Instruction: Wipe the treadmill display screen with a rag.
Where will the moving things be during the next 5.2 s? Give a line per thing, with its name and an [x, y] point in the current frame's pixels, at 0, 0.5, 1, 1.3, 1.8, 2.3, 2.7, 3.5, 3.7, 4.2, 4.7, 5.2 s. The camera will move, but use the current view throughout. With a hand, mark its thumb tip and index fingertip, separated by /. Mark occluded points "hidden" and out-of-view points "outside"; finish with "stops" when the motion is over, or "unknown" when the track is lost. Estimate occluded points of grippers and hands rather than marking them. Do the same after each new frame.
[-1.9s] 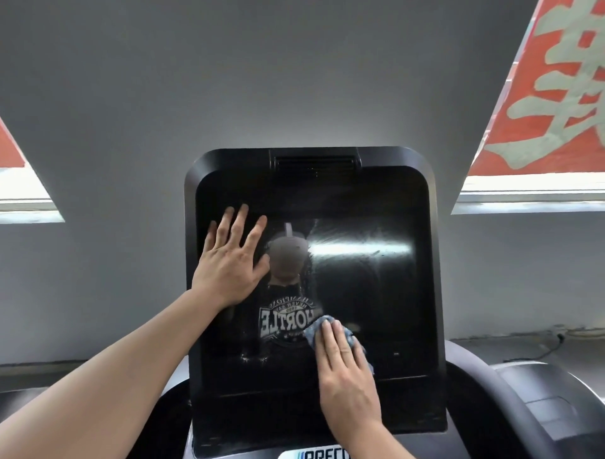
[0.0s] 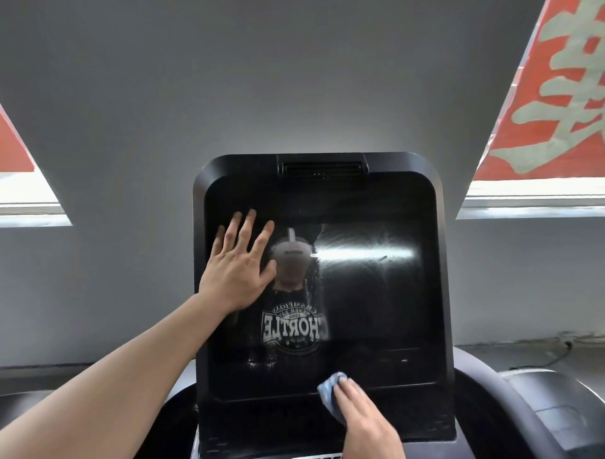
blue-gray rag: hidden [321, 220] [311, 218] [319, 216] [304, 222] [297, 228] [311, 222] [308, 229] [298, 244] [315, 246] [317, 256] [304, 276]
left hand: [274, 260]/[267, 219] [268, 260]/[266, 220] [262, 269]/[262, 222] [261, 270]/[263, 222] [261, 270]/[262, 222] [262, 272]/[263, 223] [263, 272]/[263, 223] [262, 272]/[262, 223] [263, 273]/[263, 223] [260, 268]/[262, 223] stops

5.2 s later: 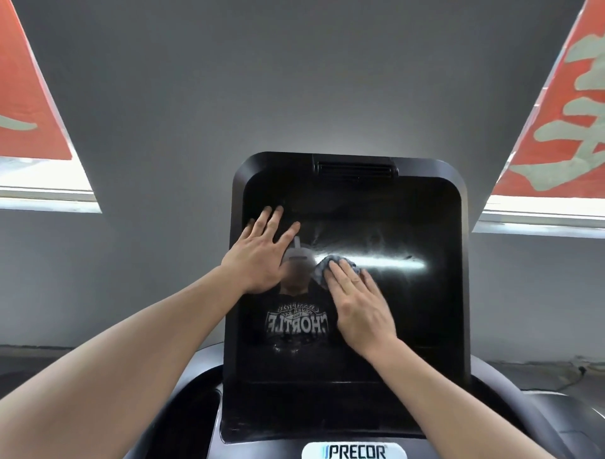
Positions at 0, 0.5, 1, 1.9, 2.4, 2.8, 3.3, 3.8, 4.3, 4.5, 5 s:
blue-gray rag: [333, 269] [339, 296] [349, 307] [342, 356] [319, 291] [317, 236] [305, 204] [314, 218] [304, 216] [285, 206] [275, 208]
left hand: [291, 260]/[296, 218] [289, 261]/[297, 219] [288, 261]/[296, 219] [287, 260]/[297, 219] [324, 294]/[325, 306] [306, 223]/[311, 219] [306, 221]/[313, 201] [311, 237]/[321, 215] [311, 236]/[315, 213] [301, 228]/[296, 202] [291, 233]/[283, 205]
right hand: [347, 299]/[332, 267] [344, 331]/[332, 295] [357, 342]/[346, 305] [358, 396]/[343, 365] [325, 342]/[324, 291] [366, 240]/[368, 214] [374, 204]/[368, 186] [369, 224]/[361, 201] stops

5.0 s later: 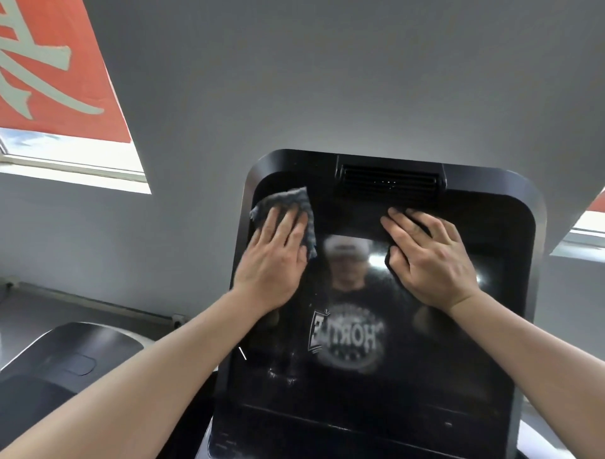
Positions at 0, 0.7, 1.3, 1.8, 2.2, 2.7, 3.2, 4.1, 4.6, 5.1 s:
blue-gray rag: [285, 215] [303, 250] [303, 250] [311, 243] [282, 246] [287, 276] [301, 294] [291, 308] [276, 321] [266, 325]
left hand: [300, 246]/[296, 213] [319, 287]/[319, 250] [313, 286]/[314, 248] [331, 285]/[332, 246] [301, 282]/[297, 246] [300, 316]/[303, 278] [323, 344]/[327, 304] [307, 357]/[310, 316] [301, 364]/[295, 323] [286, 366]/[282, 327]

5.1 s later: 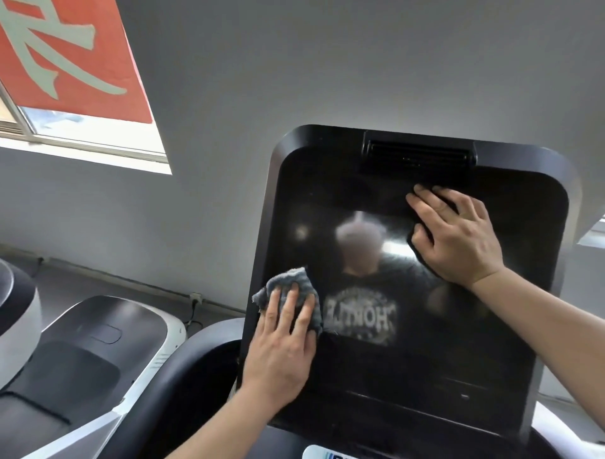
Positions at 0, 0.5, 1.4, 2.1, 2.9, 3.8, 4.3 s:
blue-gray rag: [289, 295] [293, 304] [282, 314] [310, 349] [321, 378] [279, 381] [421, 392]
left hand: [308, 334]/[304, 298] [305, 343]/[309, 308] [298, 352]/[293, 319] [326, 393]/[322, 355] [331, 418]/[340, 391] [283, 401]/[293, 378] [431, 454]/[449, 416]

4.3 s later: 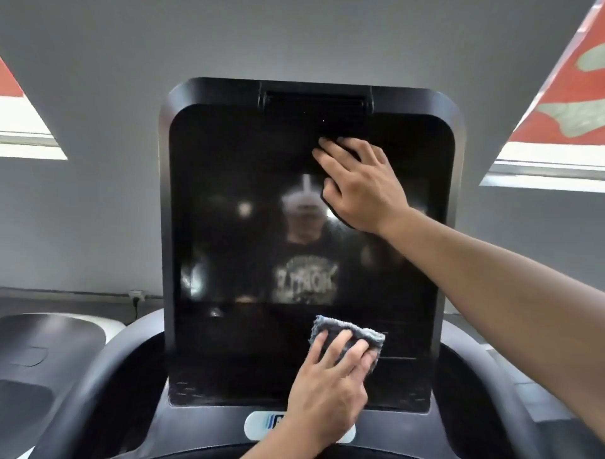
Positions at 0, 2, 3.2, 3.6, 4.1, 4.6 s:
blue-gray rag: [347, 339] [238, 275] [397, 200] [321, 68] hidden hidden
left hand: [358, 390]/[371, 354] [194, 309]/[189, 268] [170, 267]/[169, 235] [171, 261]/[161, 224] [179, 266]/[169, 226] [175, 263]/[163, 219]
right hand: [329, 176]/[321, 147] [281, 266]/[281, 244] [403, 228]/[412, 204] [334, 66]/[344, 52] [139, 122]/[153, 121] [216, 73]/[230, 85]

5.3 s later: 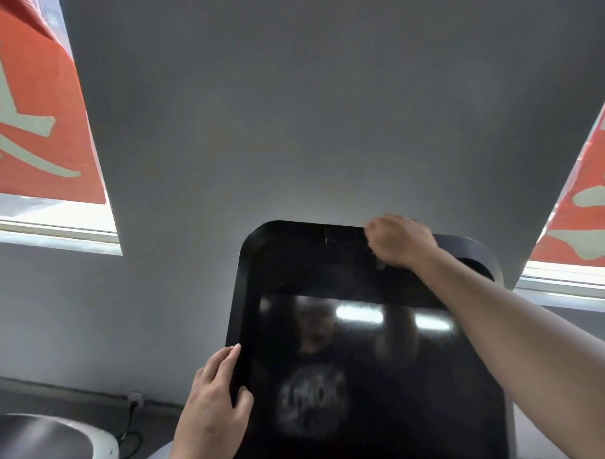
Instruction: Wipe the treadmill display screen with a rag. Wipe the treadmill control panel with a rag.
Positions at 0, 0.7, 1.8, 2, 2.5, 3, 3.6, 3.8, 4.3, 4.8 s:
blue-gray rag: [381, 262] [392, 247] [494, 335] [490, 371] [494, 362] outside outside outside outside outside
left hand: [242, 396]/[238, 347] [243, 402]/[243, 352] [265, 308]/[250, 273] [265, 307]/[249, 272] [266, 312]/[250, 274] [268, 338]/[250, 293] [273, 345]/[257, 299] [301, 439]/[312, 390] outside outside
right hand: [379, 236]/[379, 243] [405, 228]/[404, 241] [487, 331]/[515, 313] [493, 352]/[515, 339] [495, 347]/[496, 350] outside unknown

